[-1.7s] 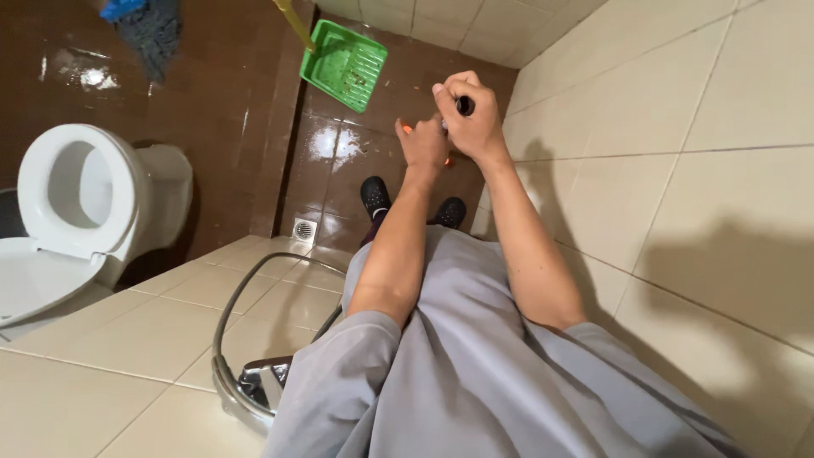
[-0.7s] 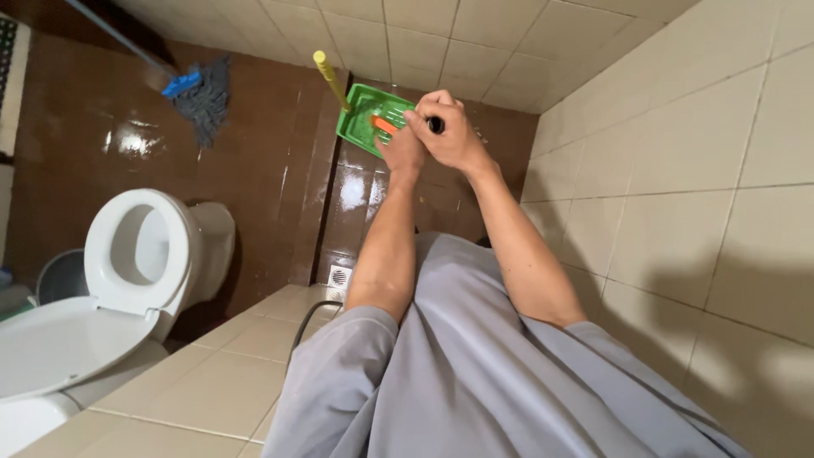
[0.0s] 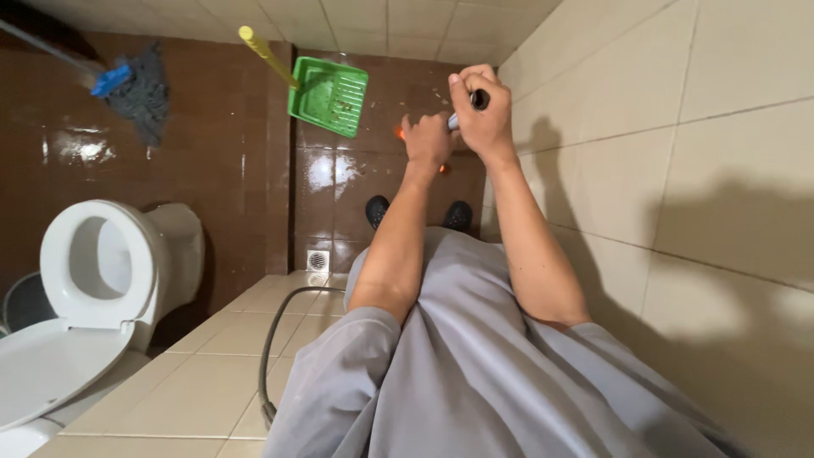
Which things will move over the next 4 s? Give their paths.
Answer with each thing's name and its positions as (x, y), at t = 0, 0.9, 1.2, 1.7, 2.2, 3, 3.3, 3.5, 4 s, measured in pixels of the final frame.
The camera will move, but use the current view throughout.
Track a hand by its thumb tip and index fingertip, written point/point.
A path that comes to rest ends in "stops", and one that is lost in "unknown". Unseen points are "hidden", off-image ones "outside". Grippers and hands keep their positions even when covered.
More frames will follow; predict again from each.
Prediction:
long-handled floor brush with orange head: (452, 123) (438, 127) (373, 129) (299, 125) (325, 117) (484, 128) (472, 126) (446, 124) (441, 118)
left hand: (459, 131)/(449, 129) (445, 134)/(434, 131) (385, 132)/(382, 130) (318, 123)/(322, 119) (343, 123)/(335, 116) (485, 136)/(476, 137) (474, 137)/(469, 129) (453, 134)/(446, 127) (446, 125)/(438, 112)
right hand: (455, 78)/(467, 100) (430, 89)/(443, 105) (346, 95)/(362, 108) (258, 99)/(277, 109) (312, 96)/(322, 106) (499, 84)/(503, 108) (483, 82)/(491, 105) (448, 83)/(459, 101) (463, 90)/(471, 118)

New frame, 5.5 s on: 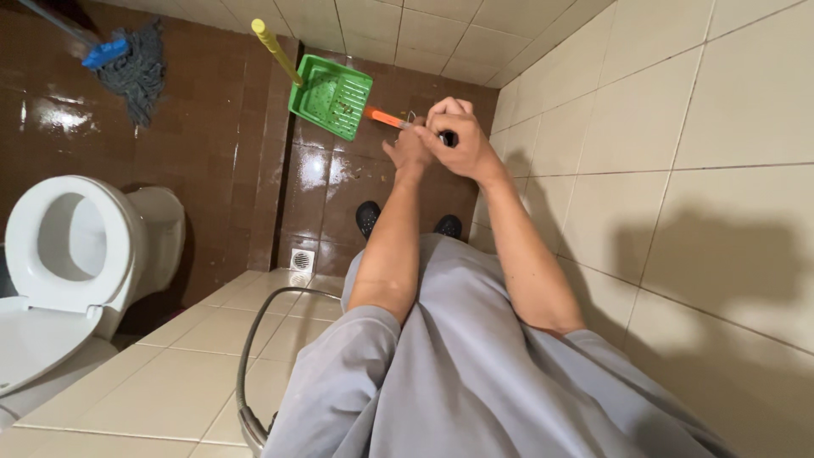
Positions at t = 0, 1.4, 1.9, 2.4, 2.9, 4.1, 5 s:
long-handled floor brush with orange head: (412, 126) (452, 122) (405, 116) (480, 126) (537, 141) (496, 132) (468, 125)
left hand: (435, 136)/(428, 126) (448, 134)/(447, 118) (408, 125)/(402, 117) (469, 140)/(475, 127) (521, 155)/(530, 138) (499, 135)/(494, 131) (474, 133)/(478, 118)
right hand: (419, 133)/(435, 140) (447, 93)/(462, 97) (409, 92)/(420, 97) (522, 93)/(523, 112) (598, 105)/(586, 126) (515, 100)/(506, 127) (475, 97)/(474, 115)

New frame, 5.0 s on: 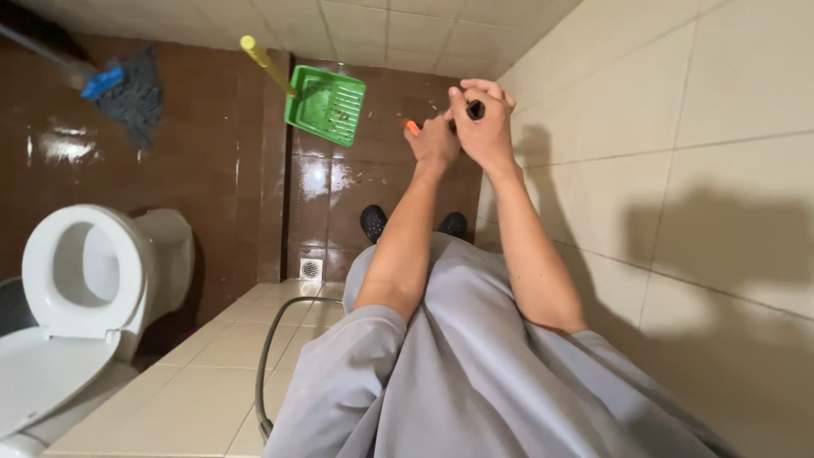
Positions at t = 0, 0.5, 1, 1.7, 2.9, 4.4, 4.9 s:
long-handled floor brush with orange head: (450, 122) (337, 120) (350, 112) (464, 121) (357, 112) (511, 133) (428, 114)
left hand: (458, 130)/(461, 115) (357, 115)/(362, 113) (365, 120)/(362, 111) (469, 132)/(464, 123) (369, 116)/(363, 105) (507, 141)/(500, 134) (436, 124)/(437, 115)
right hand: (452, 94)/(453, 112) (321, 102)/(332, 113) (346, 94)/(355, 113) (467, 89)/(472, 109) (346, 96)/(357, 105) (534, 105)/(530, 123) (421, 84)/(432, 94)

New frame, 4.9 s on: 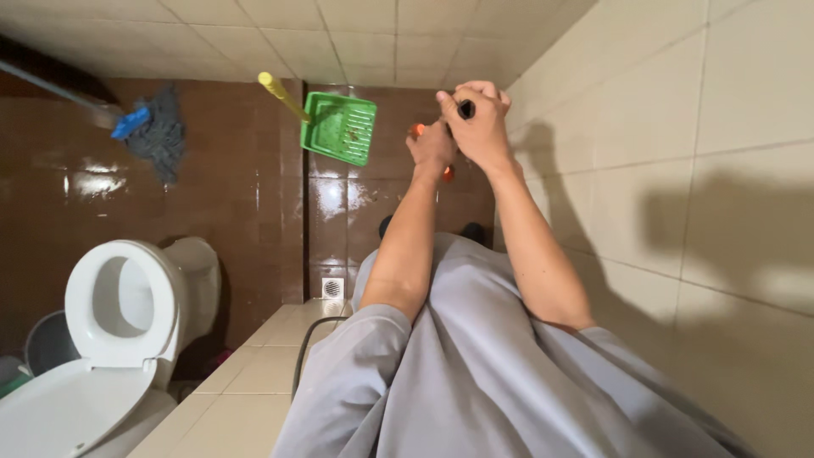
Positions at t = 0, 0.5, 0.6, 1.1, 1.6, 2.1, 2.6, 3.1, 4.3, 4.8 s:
long-handled floor brush with orange head: (446, 126) (397, 123) (403, 122) (500, 133) (515, 141) (469, 143) (476, 142) (497, 152) (375, 148) (372, 137)
left hand: (454, 135)/(454, 125) (409, 129)/(399, 121) (415, 129)/(404, 122) (506, 138)/(495, 133) (519, 149)/(509, 141) (474, 145)/(464, 143) (484, 148)/(472, 142) (504, 159)/(497, 155) (396, 140)/(394, 134) (386, 139)/(380, 134)
right hand: (440, 97)/(451, 106) (390, 100)/(398, 112) (405, 98)/(411, 108) (513, 99)/(515, 118) (529, 103)/(530, 123) (476, 115)/(480, 132) (486, 111)/(493, 133) (496, 113)/(512, 131) (362, 138)/(377, 145) (370, 135)/(383, 145)

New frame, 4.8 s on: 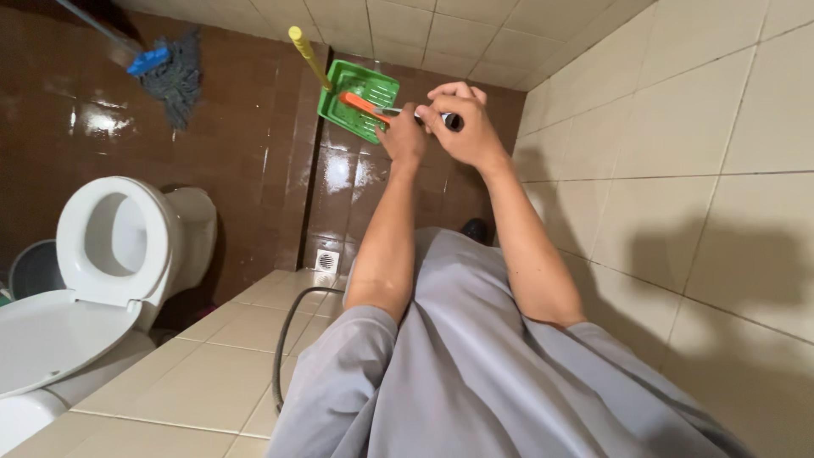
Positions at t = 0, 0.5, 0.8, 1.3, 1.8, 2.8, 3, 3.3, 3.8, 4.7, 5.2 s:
long-handled floor brush with orange head: (415, 116) (508, 134) (522, 140) (475, 126) (408, 103) (482, 126) (510, 139) (520, 144) (500, 143) (381, 110) (405, 102)
left hand: (424, 120)/(419, 114) (514, 131)/(512, 128) (523, 146)/(520, 136) (479, 124)/(478, 129) (426, 103)/(419, 94) (488, 116)/(487, 121) (514, 137)/(515, 139) (521, 142)/(521, 140) (505, 137)/(503, 132) (397, 111)/(388, 96) (415, 115)/(404, 100)
right hand: (420, 113)/(430, 125) (516, 109)/(521, 128) (530, 106)/(535, 127) (470, 95)/(483, 114) (392, 95)/(405, 104) (487, 110)/(496, 121) (517, 116)/(525, 128) (526, 117)/(535, 128) (500, 121)/(510, 129) (358, 102)/(371, 107) (416, 75)/(423, 97)

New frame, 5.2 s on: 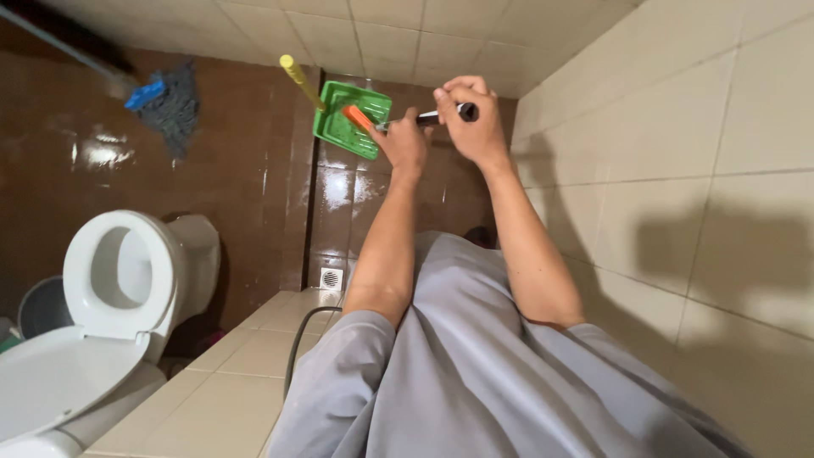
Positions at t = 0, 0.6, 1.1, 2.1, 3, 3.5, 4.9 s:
long-handled floor brush with orange head: (424, 118) (599, 155) (565, 146) (366, 130) (609, 178) (598, 167) (583, 156)
left hand: (430, 130)/(419, 115) (586, 167)/(579, 155) (555, 156)/(546, 148) (376, 132)/(364, 112) (602, 183)/(591, 174) (581, 169)/(586, 158) (570, 161)/(568, 148)
right hand: (439, 95)/(444, 115) (644, 119)/(637, 144) (599, 112)/(596, 135) (352, 108)/(363, 120) (662, 150)/(657, 173) (639, 137)/(638, 149) (617, 120)/(616, 129)

